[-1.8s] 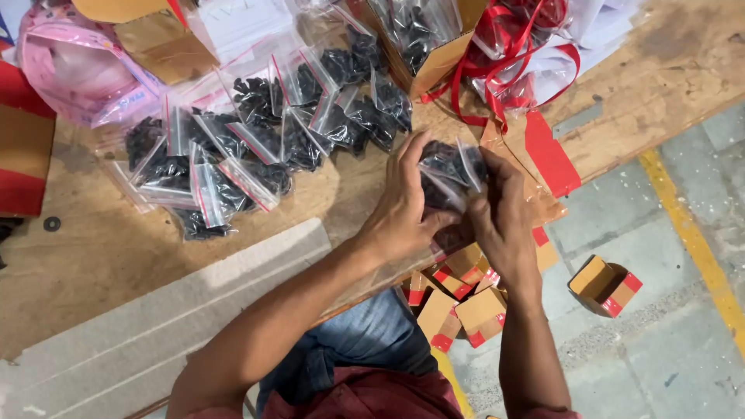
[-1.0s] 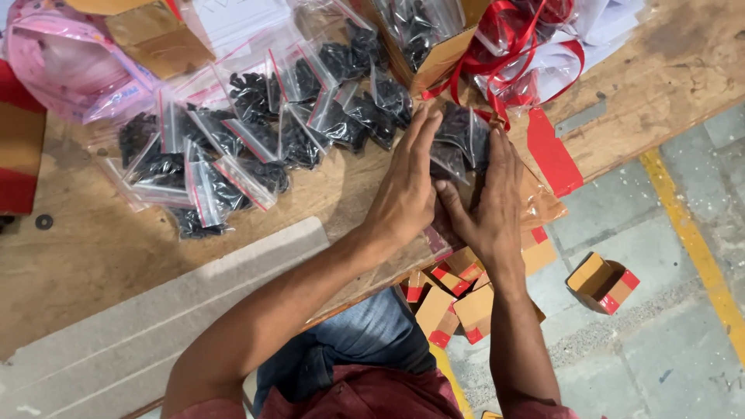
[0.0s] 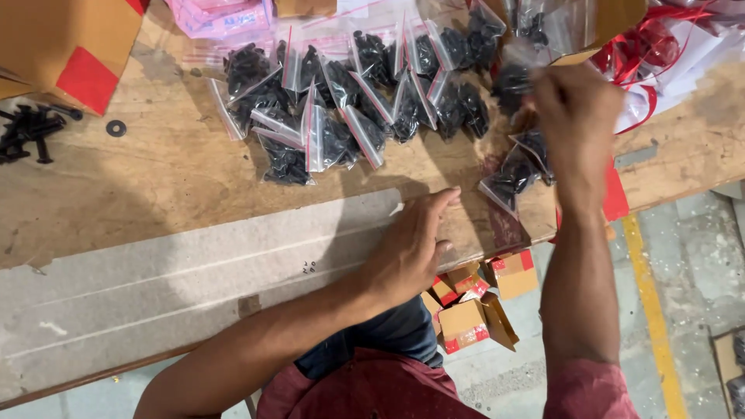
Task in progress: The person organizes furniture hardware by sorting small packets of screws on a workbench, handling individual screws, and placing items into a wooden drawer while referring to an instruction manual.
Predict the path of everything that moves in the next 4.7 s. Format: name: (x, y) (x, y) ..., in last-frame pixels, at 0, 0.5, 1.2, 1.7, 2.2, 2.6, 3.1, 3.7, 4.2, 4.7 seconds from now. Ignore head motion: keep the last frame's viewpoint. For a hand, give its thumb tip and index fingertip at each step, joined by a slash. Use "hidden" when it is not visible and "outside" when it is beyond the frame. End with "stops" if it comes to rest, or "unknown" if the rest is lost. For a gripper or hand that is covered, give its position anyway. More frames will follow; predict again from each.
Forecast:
zip bag of black screws: (518, 81) (502, 156) (478, 165) stops
zip bag of black screws with white label: (471, 109) (471, 109) (477, 91) (498, 94) (505, 108) stops
zip bag of black screws: (447, 108) (447, 108) (447, 108) (447, 108) (450, 107) (509, 97) hidden hidden hidden hidden
zip bag of black screws: (421, 102) (421, 102) (421, 102) (421, 102) (421, 102) (421, 102) (421, 102) (412, 105) (446, 131) hidden
zip bag of black screws: (404, 112) (404, 112) (404, 112) (404, 112) (404, 112) (404, 112) (404, 112) (404, 112) (404, 112) (389, 114)
left hand: (450, 242)/(452, 191) (449, 245)/(458, 193) (444, 243)/(452, 194) (445, 245)/(455, 194) (447, 247)/(458, 195) (446, 247)/(459, 197) (445, 250)/(455, 197) (446, 252)/(458, 200) (448, 267)/(465, 206) (449, 258)/(459, 203)
right hand: (542, 74)/(538, 77) (523, 158)/(541, 145) (463, 92)/(468, 78) (533, 96)/(545, 90) (449, 121)/(443, 88) (510, 130)/(514, 108) (435, 101)/(438, 92) (430, 105)/(400, 81) (504, 126)/(469, 122) (405, 99)/(390, 59)

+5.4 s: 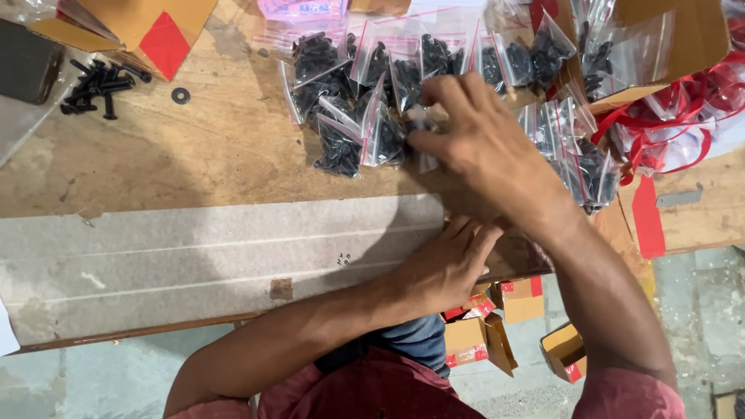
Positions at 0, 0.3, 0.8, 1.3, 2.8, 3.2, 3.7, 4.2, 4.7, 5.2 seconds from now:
zip bag of black screws: (424, 134) (456, 135) (436, 137) hidden hidden hidden hidden hidden hidden hidden
zip bag of black screws: (384, 137) (384, 137) (384, 137) (404, 132) (392, 152) stops
zip bag of black screws: (338, 149) (338, 149) (338, 149) (338, 149) (338, 149) (344, 149) (350, 166) stops
zip bag of black screws: (318, 59) (318, 59) (318, 59) (318, 59) (318, 59) (318, 59) (318, 59) (318, 59) (318, 59) (305, 76)
left hand: (481, 269)/(502, 218) (494, 264)/(519, 221) (481, 261)/(510, 219) (479, 266)/(517, 227) (497, 262)/(526, 220) (508, 270)/(532, 240) (509, 288)/(531, 251) (480, 316)/(502, 300) (317, 130)/(280, 83) (314, 131)/(276, 71)
right hand: (438, 145)/(412, 130) (514, 137)/(483, 133) (468, 146)/(424, 132) (420, 169)/(420, 159) (370, 114)/(363, 75) (399, 126)/(393, 83) (400, 157)/(362, 126) (397, 187)/(379, 159) (411, 145)/(392, 121) (359, 99)/(345, 74)

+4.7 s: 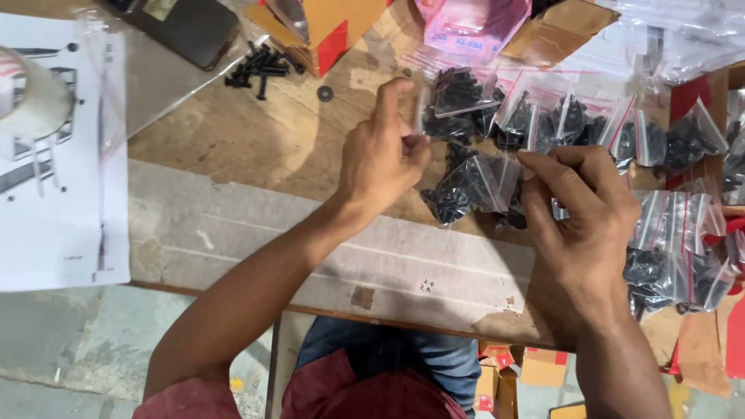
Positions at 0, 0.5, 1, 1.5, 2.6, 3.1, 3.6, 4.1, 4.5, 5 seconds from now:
zip bag of black screws: (461, 92) (453, 89) (446, 90) (450, 93) (452, 94) (450, 93) (449, 81) stops
zip bag of black screws: (570, 119) hidden hidden hidden hidden hidden hidden hidden (517, 119) (521, 122)
left hand: (424, 137)/(409, 84) (426, 138)/(419, 74) (419, 121)/(430, 106) (423, 119)/(434, 108) (429, 127)/(432, 115) (430, 127)/(431, 115) (444, 142)/(477, 124) (449, 140)/(495, 137) (459, 146)/(500, 136) (450, 145)/(506, 136)
right hand: (532, 184)/(527, 157) (484, 122)/(480, 95) (569, 75)/(569, 60) (502, 101)/(485, 67) (489, 102)/(521, 48) (529, 94)/(522, 86) (534, 100)/(508, 51) (533, 112)/(510, 60) (535, 125)/(553, 96) (548, 111)/(566, 56)

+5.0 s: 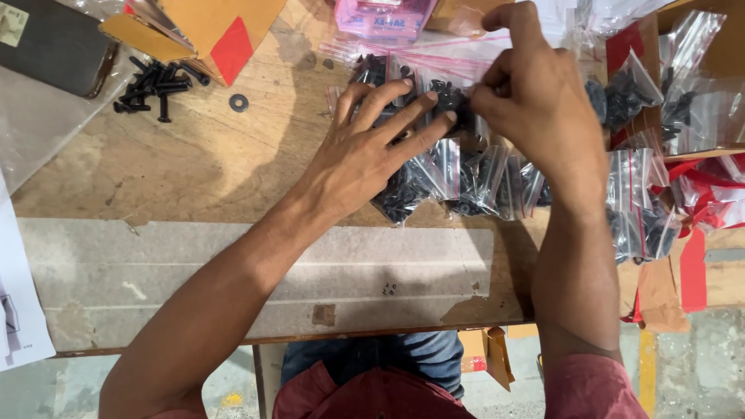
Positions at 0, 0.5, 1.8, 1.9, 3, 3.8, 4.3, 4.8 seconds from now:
zip bag of black screws: (456, 102) (512, 88) hidden hidden hidden hidden hidden hidden
left hand: (390, 137)/(444, 119) (400, 136)/(450, 128) (527, 73)/(566, 61) (523, 69)/(548, 62) (531, 81)/(553, 74) (575, 89)/(567, 91) (559, 97)/(609, 88) (375, 282)/(363, 235)
right hand: (482, 86)/(488, 25) (529, 45)/(532, 6) (385, 124)/(379, 94) (378, 119)/(376, 88) (369, 139)/(359, 112) (355, 127)/(379, 71) (345, 134)/(335, 106) (383, 130)/(381, 56)

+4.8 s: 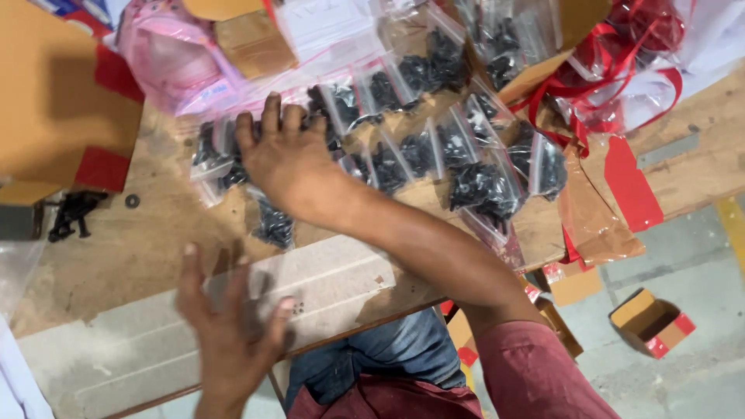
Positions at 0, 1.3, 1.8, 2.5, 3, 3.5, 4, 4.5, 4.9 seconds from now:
few black screws: (71, 215) (85, 201) (92, 212) (52, 274) (61, 272) (70, 271) (78, 269) (95, 276) (92, 279)
pair of black screws: hidden (102, 176) (133, 196) (156, 182) (128, 196) (142, 179) (142, 176) (169, 190) (138, 195)
left hand: (286, 301)/(249, 263) (105, 209)/(95, 195) (122, 230)/(96, 201) (55, 274)/(78, 239) (85, 281)/(100, 268) (62, 266)/(49, 252) (66, 254)/(90, 249) (54, 285)/(83, 229) (45, 296)/(81, 228)
right hand: (278, 167)/(253, 110) (120, 224)/(97, 215) (133, 208)/(106, 194) (137, 196)/(116, 183) (110, 195)/(92, 187) (127, 178)/(111, 168) (124, 176)/(104, 173) (139, 163)/(117, 181) (118, 148)/(73, 174)

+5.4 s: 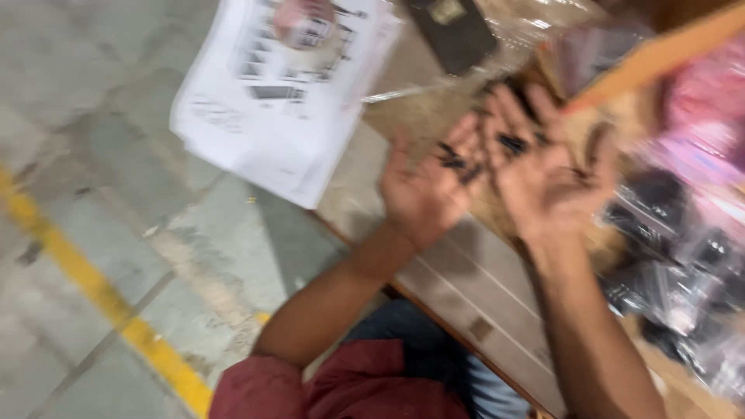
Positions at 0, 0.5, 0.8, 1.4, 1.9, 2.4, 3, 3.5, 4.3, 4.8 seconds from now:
few black screws: (458, 163) (454, 152) (447, 149) (453, 148) (450, 159) (450, 161) (436, 173) (426, 170) (422, 167) (420, 167)
pair of black screws: (512, 143) (500, 141) (495, 140) (495, 144) (513, 152) (472, 162) (435, 179) (426, 175) (422, 173) (421, 172)
left hand: (400, 127)/(476, 118) (397, 112)/(474, 107) (391, 109)/(467, 105) (395, 106)/(471, 102) (378, 128)/(463, 106) (389, 134)/(465, 116) (413, 144)/(457, 113) (402, 144)/(441, 110) (397, 142)/(438, 111) (396, 140)/(438, 111)
right hand: (622, 129)/(535, 94) (580, 133)/(522, 97) (576, 127)/(519, 106) (580, 129)/(516, 95) (623, 136)/(536, 97) (541, 159)/(485, 103) (525, 146)/(528, 126) (513, 134)/(518, 122) (486, 105)/(491, 95) (492, 99)/(498, 90)

